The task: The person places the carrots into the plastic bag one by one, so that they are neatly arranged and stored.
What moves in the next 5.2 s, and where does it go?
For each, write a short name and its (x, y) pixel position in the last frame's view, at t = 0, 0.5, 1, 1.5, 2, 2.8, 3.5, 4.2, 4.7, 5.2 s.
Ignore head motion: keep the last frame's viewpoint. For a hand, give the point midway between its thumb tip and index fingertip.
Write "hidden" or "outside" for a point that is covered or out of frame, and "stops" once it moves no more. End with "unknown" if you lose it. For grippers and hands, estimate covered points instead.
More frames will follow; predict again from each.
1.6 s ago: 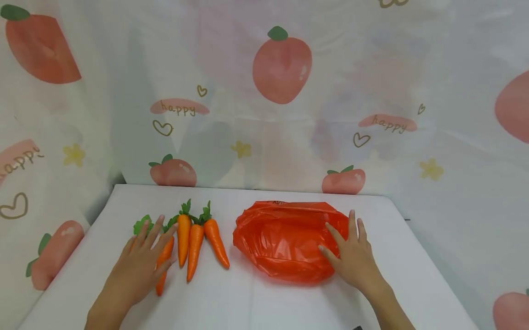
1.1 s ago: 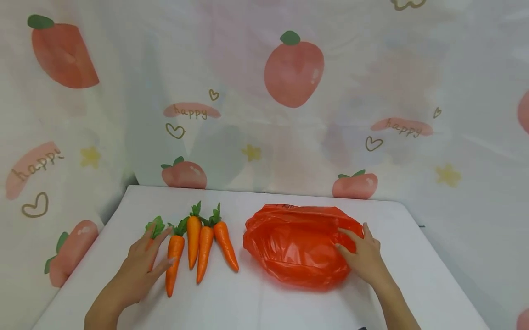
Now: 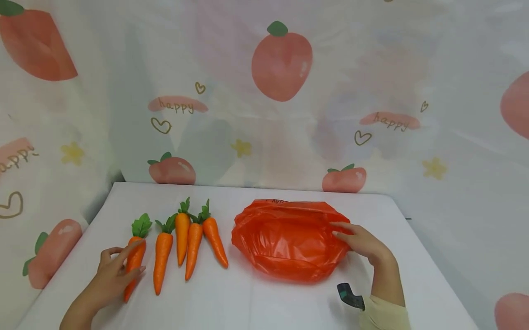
orange carrot with broad green leaves: (135, 262) (135, 261) (138, 261) (162, 251) (189, 241) (247, 251) (277, 262) (293, 263) (302, 256) (305, 246)
left hand: (156, 252) (157, 256) (158, 256) (176, 244) (204, 234) (260, 246) (289, 258) (310, 261) (319, 251) (321, 243)

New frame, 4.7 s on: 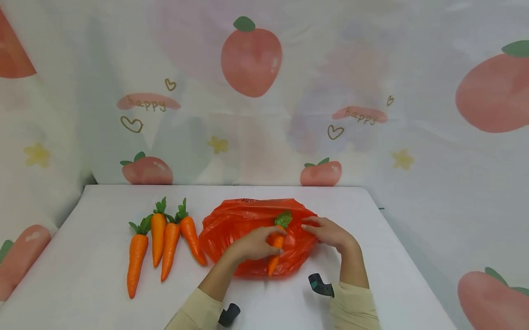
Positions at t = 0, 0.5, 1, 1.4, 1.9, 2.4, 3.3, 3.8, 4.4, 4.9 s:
orange carrot with broad green leaves: (276, 249) (280, 240) (282, 235) stops
left hand: (295, 244) (297, 237) (299, 230) (299, 228) (298, 228) (295, 227) (280, 226) (254, 228) (204, 221) (168, 219)

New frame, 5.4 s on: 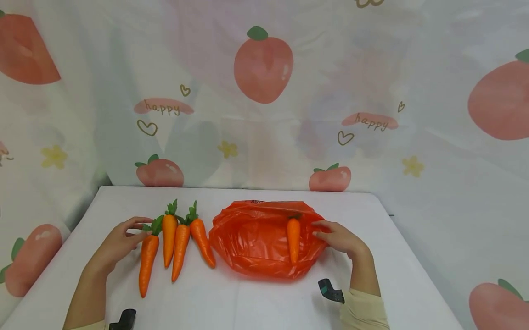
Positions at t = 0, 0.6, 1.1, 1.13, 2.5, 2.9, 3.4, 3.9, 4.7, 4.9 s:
orange carrot with dark green leaves: (148, 261) (147, 260) (147, 256) (146, 255) (142, 250) (146, 244) (160, 233) (191, 228) (238, 247) (249, 255)
left hand: (162, 226) (163, 234) (164, 235) (163, 234) (164, 236) (167, 228) (179, 218) (209, 213) (256, 230) (268, 238)

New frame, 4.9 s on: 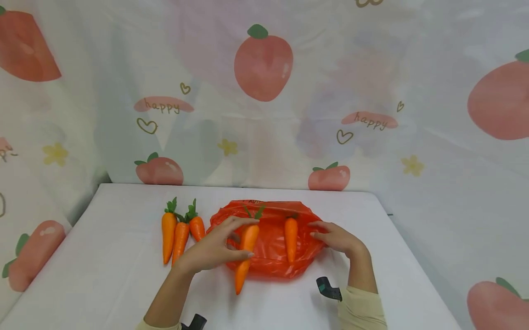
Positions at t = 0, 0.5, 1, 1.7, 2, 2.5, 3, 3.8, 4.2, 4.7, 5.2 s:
orange carrot with dark green leaves: (246, 253) (260, 260) (271, 256) (274, 244) (275, 247) (274, 250) (276, 239) stops
left hand: (266, 237) (281, 245) (291, 244) (291, 231) (292, 233) (289, 239) (290, 228) stops
right hand: (318, 230) (318, 230) (318, 231) (316, 230) (317, 231) (316, 231) (315, 234) (313, 227) (314, 221) (315, 216) (312, 222)

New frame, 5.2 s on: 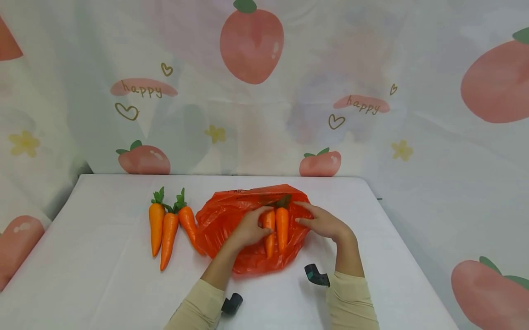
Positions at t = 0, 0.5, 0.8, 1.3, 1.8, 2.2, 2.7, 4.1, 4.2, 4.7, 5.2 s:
left hand: (283, 218) (281, 218) (279, 218) (275, 217) (262, 215) (242, 214) (206, 205) (168, 213) (171, 213) (174, 215) (166, 211)

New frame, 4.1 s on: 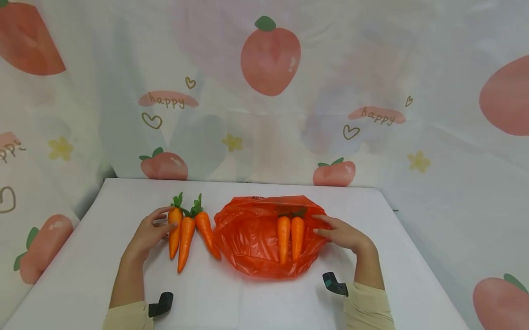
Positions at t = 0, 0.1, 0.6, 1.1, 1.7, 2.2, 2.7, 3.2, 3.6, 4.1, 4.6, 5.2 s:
lighter orange carrot with green leaves: (174, 231) (174, 231) (175, 231) (169, 228) (176, 216) (191, 210) (213, 211) (246, 225) (266, 242) (270, 254) (270, 254) (266, 253)
left hand: (185, 216) (188, 216) (191, 219) (183, 214) (192, 203) (205, 198) (228, 197) (261, 210) (282, 227) (287, 239) (287, 243) (282, 241)

